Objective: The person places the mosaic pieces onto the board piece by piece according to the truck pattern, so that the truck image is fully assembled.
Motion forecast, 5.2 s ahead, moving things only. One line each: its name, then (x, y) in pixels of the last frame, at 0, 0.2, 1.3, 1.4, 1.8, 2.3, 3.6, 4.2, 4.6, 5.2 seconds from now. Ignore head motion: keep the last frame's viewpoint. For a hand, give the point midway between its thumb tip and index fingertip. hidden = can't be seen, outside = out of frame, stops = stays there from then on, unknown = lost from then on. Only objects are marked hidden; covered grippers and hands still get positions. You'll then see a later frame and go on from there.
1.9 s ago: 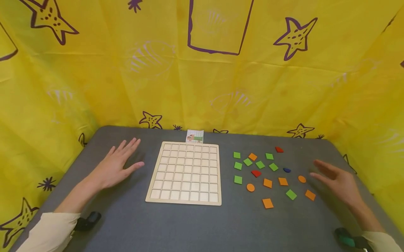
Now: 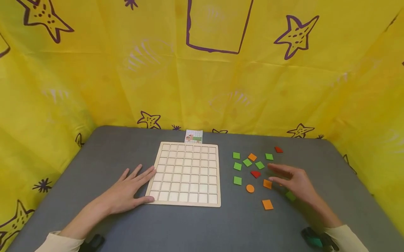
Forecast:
green square tile: (237, 181) (237, 181) (237, 181) (237, 181) (237, 181) (237, 181) (228, 175) (217, 172) (214, 171) (212, 171)
right hand: (268, 174) (263, 174) (242, 181) (240, 181) (236, 181) (235, 181) (225, 176) (214, 173) (211, 172) (210, 172)

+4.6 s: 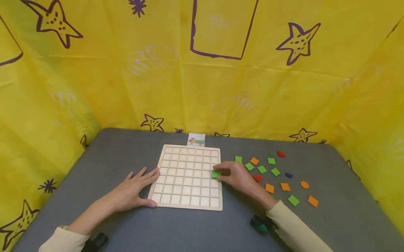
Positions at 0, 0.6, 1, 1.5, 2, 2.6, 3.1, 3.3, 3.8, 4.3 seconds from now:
green square tile: (239, 169) (239, 169) (239, 169) (239, 169) (239, 169) (239, 170) (239, 170) (239, 170) (236, 171) (225, 175)
right hand: (213, 175) (212, 176) (212, 176) (214, 174) (226, 168) (236, 169) (237, 172) (237, 172) (232, 173) (222, 176)

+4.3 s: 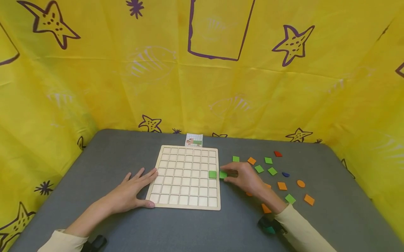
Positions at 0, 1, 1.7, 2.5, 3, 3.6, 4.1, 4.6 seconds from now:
green square tile: (223, 175) (213, 182) stops
right hand: (220, 176) (209, 184) (209, 185) (212, 184) (232, 181) (261, 188) (279, 195) (289, 200)

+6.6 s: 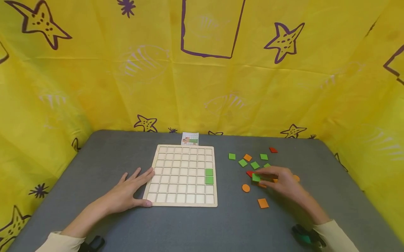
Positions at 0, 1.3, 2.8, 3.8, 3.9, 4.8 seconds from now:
green square tile: (256, 177) (230, 168) (201, 171) stops
right hand: (256, 180) (229, 171) (199, 173) (202, 170) (204, 169) (230, 159)

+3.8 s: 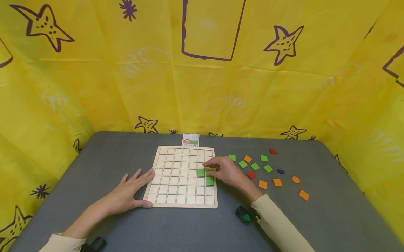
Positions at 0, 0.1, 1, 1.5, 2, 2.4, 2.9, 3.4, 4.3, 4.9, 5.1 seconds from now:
green square tile: (232, 157) (232, 157) (232, 157) (232, 158) (233, 159) (230, 160) (220, 166) (209, 172) (201, 180) stops
right hand: (202, 171) (204, 170) (230, 160) (231, 158) (231, 159) (228, 161) (218, 167) (207, 174) (198, 182) stops

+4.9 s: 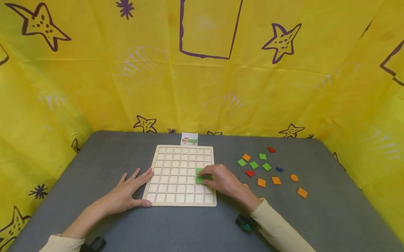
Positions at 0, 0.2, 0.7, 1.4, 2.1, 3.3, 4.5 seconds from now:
green square tile: (266, 167) (266, 167) (266, 167) (266, 167) (266, 167) (266, 168) (247, 165)
right hand: (197, 182) (199, 181) (216, 173) (241, 168) (267, 164) (265, 169) (246, 167)

